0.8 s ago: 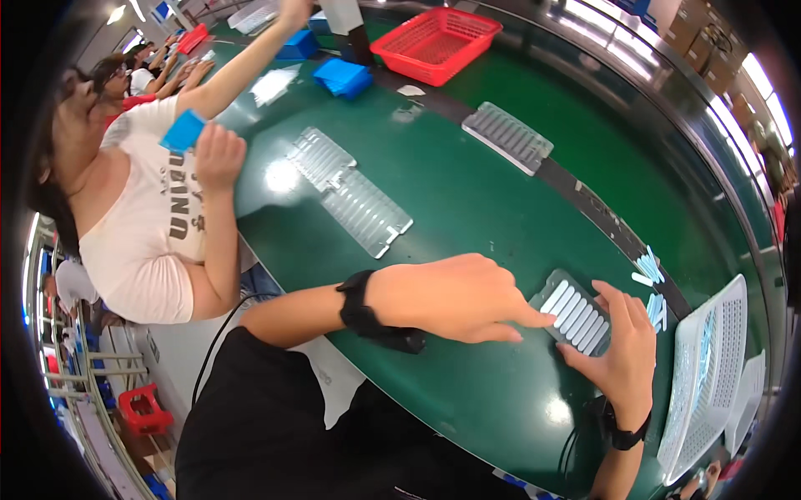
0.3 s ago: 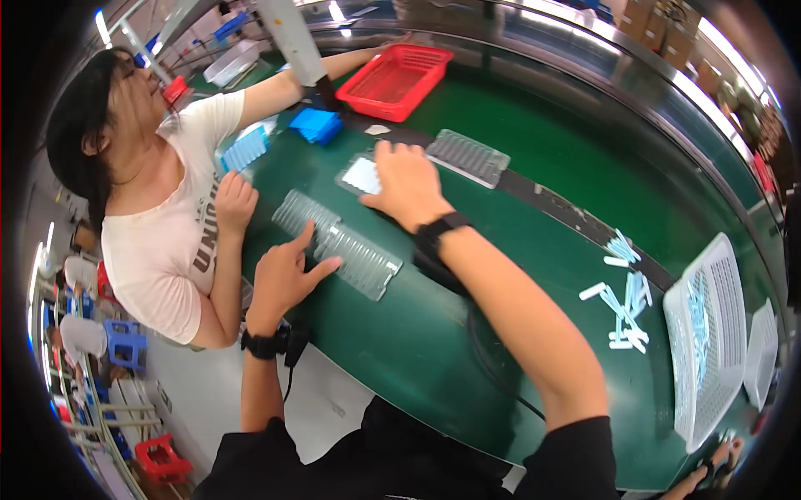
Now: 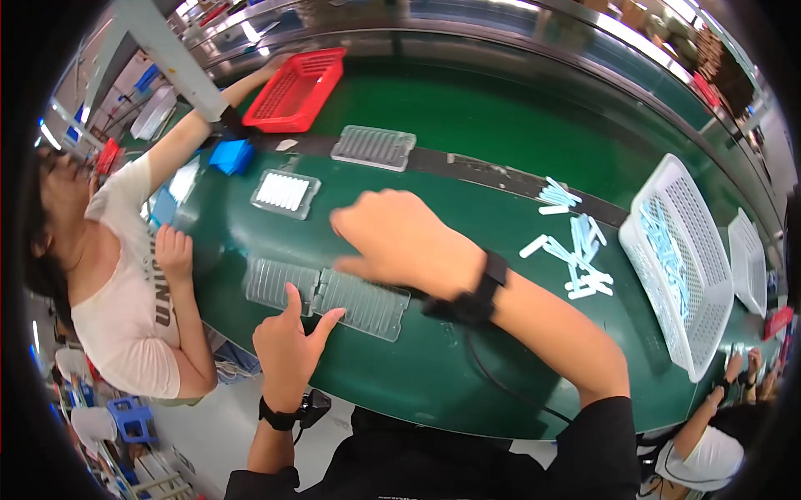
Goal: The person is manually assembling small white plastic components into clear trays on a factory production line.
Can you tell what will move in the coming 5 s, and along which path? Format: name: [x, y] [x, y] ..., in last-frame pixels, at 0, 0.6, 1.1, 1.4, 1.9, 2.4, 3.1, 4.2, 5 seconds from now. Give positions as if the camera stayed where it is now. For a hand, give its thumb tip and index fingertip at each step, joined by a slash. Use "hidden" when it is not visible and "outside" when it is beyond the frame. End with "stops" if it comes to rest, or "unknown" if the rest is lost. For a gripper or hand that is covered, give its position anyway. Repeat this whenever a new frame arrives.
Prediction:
clear slotted plastic tray: [282, 285] [462, 296] [481, 297] stops
clear slotted plastic tray: [362, 304] [546, 320] [560, 317] stops
small white-blue plastic stick: [533, 246] [533, 246] [530, 247] [557, 237] [554, 260] [523, 233] [500, 281] [503, 294] [505, 297]
small white-blue plastic stick: [559, 250] [559, 250] [556, 251] [564, 239] [562, 232] [560, 236] [552, 241] [507, 305] [514, 300]
left hand: [341, 317]/[290, 286] [517, 340]/[473, 303] [515, 250]/[508, 241] [521, 235]/[531, 230] [510, 248]/[537, 259] [483, 238]/[507, 229] [486, 273]/[479, 276] [478, 344]/[498, 294] [548, 211]/[536, 203]
right hand: [347, 265]/[355, 232] [584, 245]/[586, 238] [561, 251]/[569, 246] [569, 244]/[579, 241] [566, 237]/[566, 245] [572, 234]/[549, 225] [557, 245]/[551, 252] [518, 344]/[511, 320] [562, 266]/[572, 257]

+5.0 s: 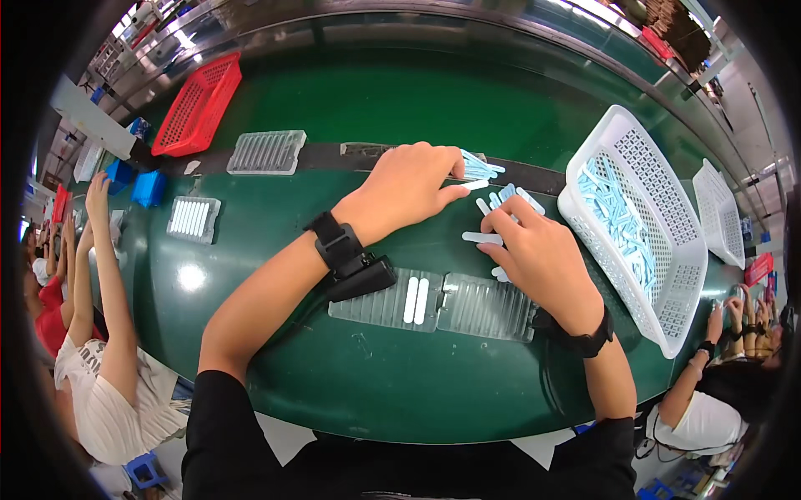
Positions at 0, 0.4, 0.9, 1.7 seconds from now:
small white-blue plastic stick: [471, 186] [480, 204] [473, 242] [396, 259]
left hand: [464, 187]/[450, 179] [460, 206]/[457, 193] [419, 215]/[450, 231] [358, 235]/[379, 246]
right hand: [487, 247]/[498, 237] [494, 243]/[500, 235] [538, 217]/[533, 206] [511, 242]/[499, 236]

